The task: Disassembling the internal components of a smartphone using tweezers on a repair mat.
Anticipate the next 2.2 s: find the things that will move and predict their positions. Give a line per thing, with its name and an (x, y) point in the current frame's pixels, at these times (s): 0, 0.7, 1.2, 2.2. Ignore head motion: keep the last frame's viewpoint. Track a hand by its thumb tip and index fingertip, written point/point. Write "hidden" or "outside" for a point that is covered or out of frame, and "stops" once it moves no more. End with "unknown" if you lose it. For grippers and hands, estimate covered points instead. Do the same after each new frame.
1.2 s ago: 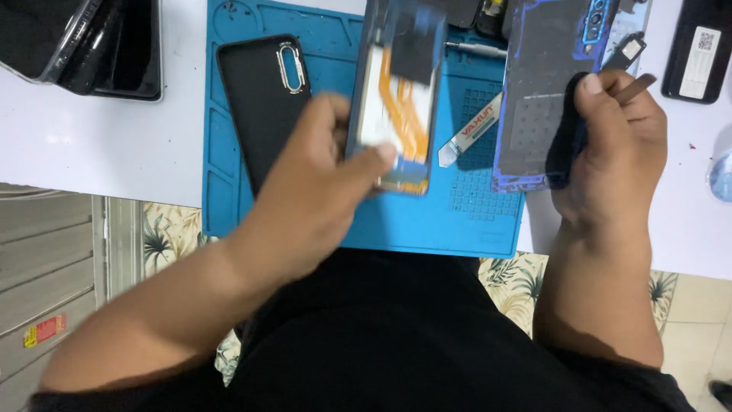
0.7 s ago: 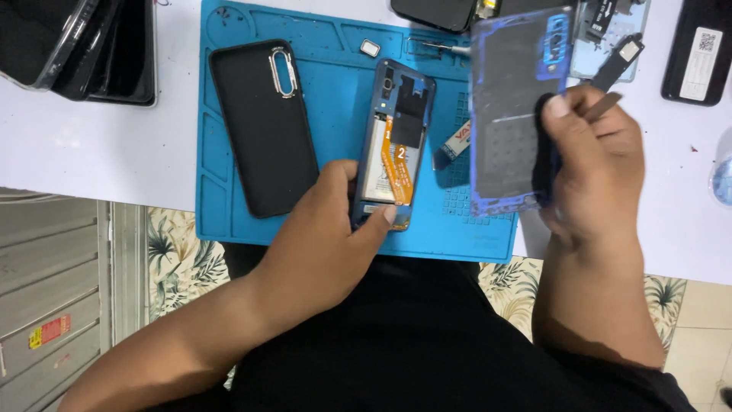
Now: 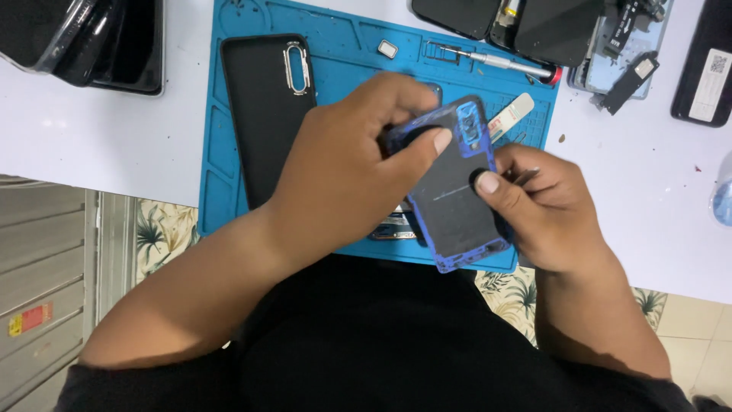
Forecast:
blue phone back cover: (450, 185) (493, 141) (468, 146) (468, 157)
thin flat metal pry tool: (524, 177) (565, 129) (539, 149) (542, 150)
left hand: (438, 133)/(434, 100) (460, 54)/(428, 94) (479, 61)/(443, 94) (471, 70)/(474, 86)
right hand: (485, 177)/(492, 195) (527, 133)/(545, 162) (503, 144)/(493, 149) (503, 149)/(504, 156)

